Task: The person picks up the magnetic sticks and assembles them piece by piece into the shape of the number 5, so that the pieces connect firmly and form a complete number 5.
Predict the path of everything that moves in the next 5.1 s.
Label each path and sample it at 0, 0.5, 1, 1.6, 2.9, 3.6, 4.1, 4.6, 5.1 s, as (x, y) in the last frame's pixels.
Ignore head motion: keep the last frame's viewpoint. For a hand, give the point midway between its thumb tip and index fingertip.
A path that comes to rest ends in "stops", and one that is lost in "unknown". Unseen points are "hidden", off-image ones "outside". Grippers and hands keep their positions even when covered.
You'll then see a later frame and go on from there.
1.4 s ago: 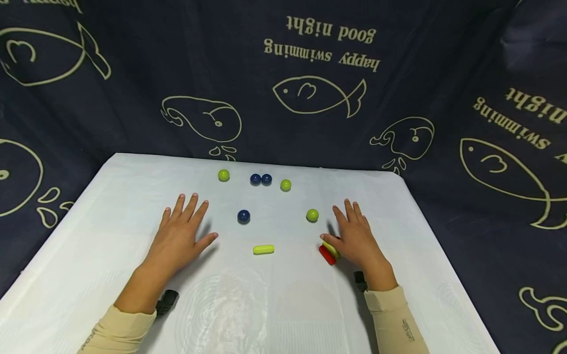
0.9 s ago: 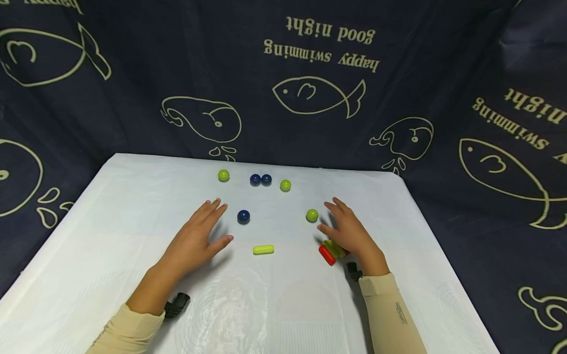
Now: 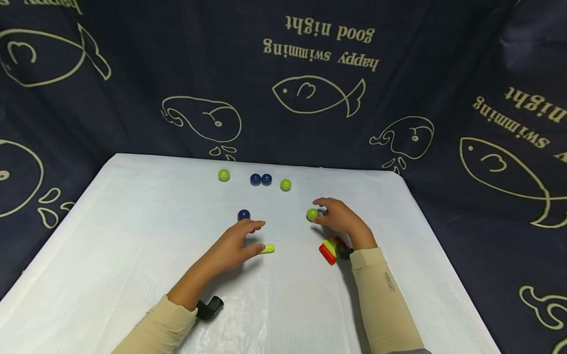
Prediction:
green magnetic ball: (312, 214) (312, 215) (309, 219) (302, 227) (286, 246) stops
left hand: (265, 236) (268, 244) (267, 248) (266, 249) (271, 249) (265, 241) (245, 223) (246, 215) (249, 226)
right hand: (315, 213) (311, 216) (309, 219) (300, 228) (283, 245) stops

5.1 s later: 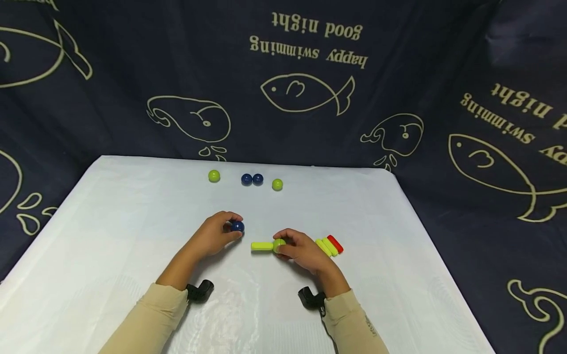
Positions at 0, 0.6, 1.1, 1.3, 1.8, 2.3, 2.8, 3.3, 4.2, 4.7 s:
dark blue magnetic ball: (237, 227) (241, 244) (243, 245) (243, 245) (242, 244) (242, 242) stops
red magnetic stick: (319, 254) (319, 254) (319, 254) (319, 254) (319, 254) (319, 254) (316, 251) (316, 251) (306, 258) (282, 249)
left hand: (240, 228) (244, 247) (246, 247) (246, 246) (245, 245) (244, 243) stops
right hand: (275, 246) (275, 245) (275, 244) (275, 244) (277, 242) (310, 233) (314, 254) (314, 256) (306, 262) (282, 251)

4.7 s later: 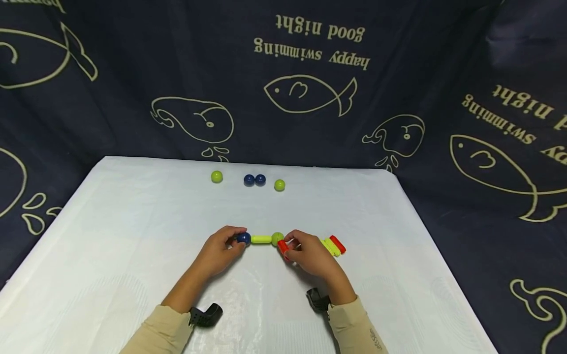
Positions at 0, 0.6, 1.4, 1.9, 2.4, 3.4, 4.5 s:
red magnetic stick: (285, 249) (253, 255) (248, 256) stops
right hand: (285, 251) (255, 252) (250, 256) (249, 257) (249, 258) (274, 207) (278, 186)

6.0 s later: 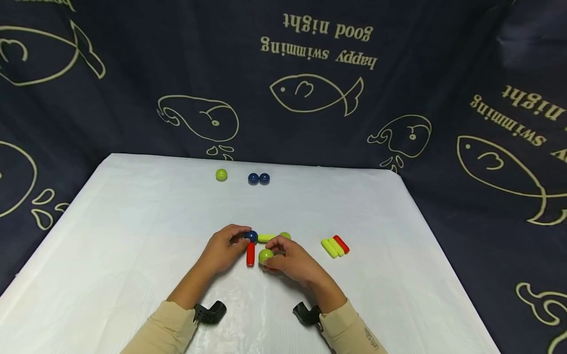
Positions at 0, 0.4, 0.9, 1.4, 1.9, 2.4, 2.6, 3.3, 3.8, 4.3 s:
yellow-green magnetic stick: (268, 238) (269, 238) (268, 238) (268, 238) (269, 237) (269, 238) (269, 237) (269, 234) (270, 226) (270, 215)
green magnetic ball: (284, 237) (285, 239) (285, 238) (285, 238) (285, 237) (285, 234) (284, 235) (286, 234) (286, 226) (286, 216)
dark blue magnetic ball: (251, 237) (252, 237) (251, 236) (251, 237) (252, 236) (253, 237) (252, 237) (253, 233) (254, 224) (255, 215)
red magnetic stick: (251, 255) (251, 254) (250, 254) (250, 254) (252, 254) (252, 254) (252, 254) (253, 249) (253, 239) (255, 228)
green magnetic ball: (266, 258) (256, 271) (250, 272) (249, 272) (251, 272) (253, 272) (252, 272) (253, 268) (253, 257) (255, 245)
left hand: (250, 237) (250, 236) (250, 236) (248, 236) (246, 262) (254, 274) (255, 274) (255, 270) (254, 258) (256, 246)
right hand: (265, 259) (255, 274) (254, 274) (254, 274) (255, 273) (272, 256) (279, 250) (317, 242) (331, 248) (328, 251)

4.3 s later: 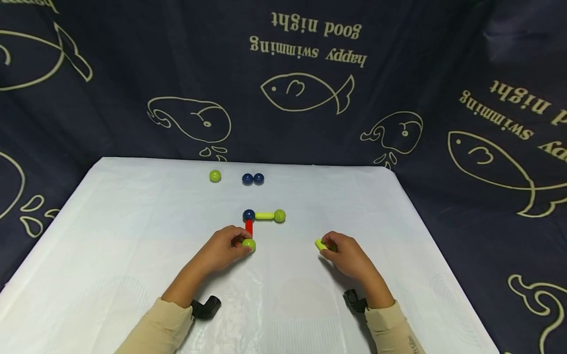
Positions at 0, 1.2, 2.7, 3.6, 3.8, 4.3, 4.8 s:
green magnetic ball: (249, 246) (250, 236) stops
yellow-green magnetic stick: (322, 248) (306, 249) (267, 235) stops
left hand: (251, 246) (250, 236) stops
right hand: (323, 250) (307, 251) (268, 235) (269, 235) (269, 235) (271, 220) (264, 184)

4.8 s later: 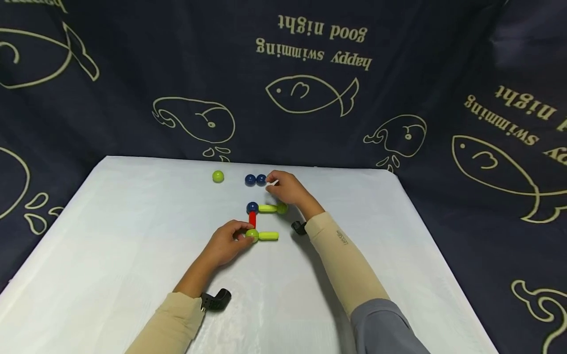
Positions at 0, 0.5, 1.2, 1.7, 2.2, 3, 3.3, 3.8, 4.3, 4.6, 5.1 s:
dark blue magnetic ball: (261, 180) (262, 179) (271, 181) (284, 184) (290, 215) (286, 234) stops
right hand: (267, 185) (261, 178) (265, 183) (280, 182) (288, 214) (284, 235) (284, 235) (284, 234) (307, 229) (322, 230) (331, 240)

